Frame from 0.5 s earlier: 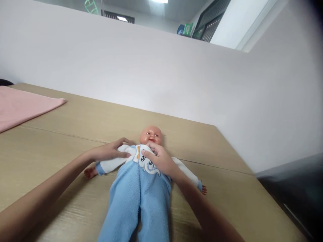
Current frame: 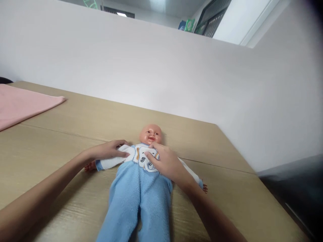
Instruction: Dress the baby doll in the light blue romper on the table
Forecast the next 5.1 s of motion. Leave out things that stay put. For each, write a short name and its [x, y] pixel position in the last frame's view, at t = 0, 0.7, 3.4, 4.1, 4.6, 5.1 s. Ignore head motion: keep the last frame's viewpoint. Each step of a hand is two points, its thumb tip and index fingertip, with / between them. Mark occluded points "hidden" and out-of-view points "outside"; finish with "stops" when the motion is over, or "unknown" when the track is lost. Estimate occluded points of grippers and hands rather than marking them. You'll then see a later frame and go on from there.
baby doll in white top: [144, 163] [146, 164] [142, 169] [142, 169] [143, 170] [144, 171]
left hand: [129, 154]/[131, 148] [129, 158]/[134, 147] [161, 151]/[163, 150] [155, 151]/[161, 153] [161, 155]/[162, 153] [128, 162]/[125, 163]
right hand: [146, 151]/[146, 150] [159, 163]/[163, 164] unknown

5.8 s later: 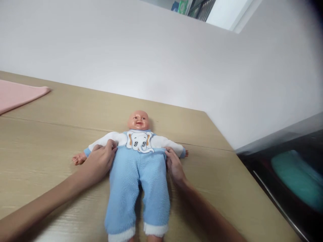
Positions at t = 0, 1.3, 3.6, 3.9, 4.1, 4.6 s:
baby doll in white top: [139, 154] [138, 157] [123, 137] [117, 136] stops
light blue romper: [139, 171] [136, 171] [115, 170] [107, 167] [106, 167] [104, 167]
left hand: [115, 149]/[114, 152] [116, 241]/[102, 235] [115, 110]/[123, 113] [106, 109]/[114, 110] [106, 109]/[114, 110] [105, 109]/[108, 109]
right hand: [164, 151]/[163, 153] outside/[160, 226] [138, 146]/[134, 149] [127, 157]/[130, 156] [129, 153]/[132, 153] [128, 154]/[130, 153]

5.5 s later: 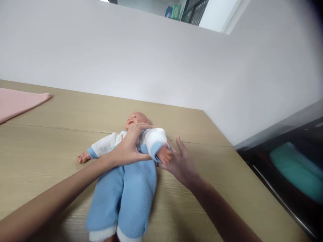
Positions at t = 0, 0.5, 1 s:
light blue romper: [126, 180] [133, 176] [133, 176]
left hand: [157, 157]/[154, 129] [116, 136]/[113, 138] [125, 140]/[125, 139]
right hand: [175, 134]/[157, 135] [163, 149]/[158, 153] [160, 151]/[157, 156]

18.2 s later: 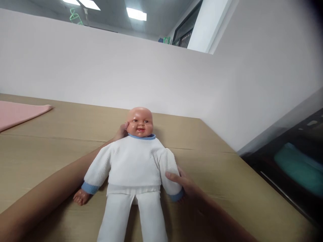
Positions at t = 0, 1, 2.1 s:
baby doll in white top: [135, 176] [137, 166] [138, 163]
left hand: [130, 119]/[140, 121] [136, 123]/[144, 128] [138, 121]/[144, 125]
right hand: [165, 170]/[158, 162] [167, 183]/[166, 168] [165, 174]/[165, 164]

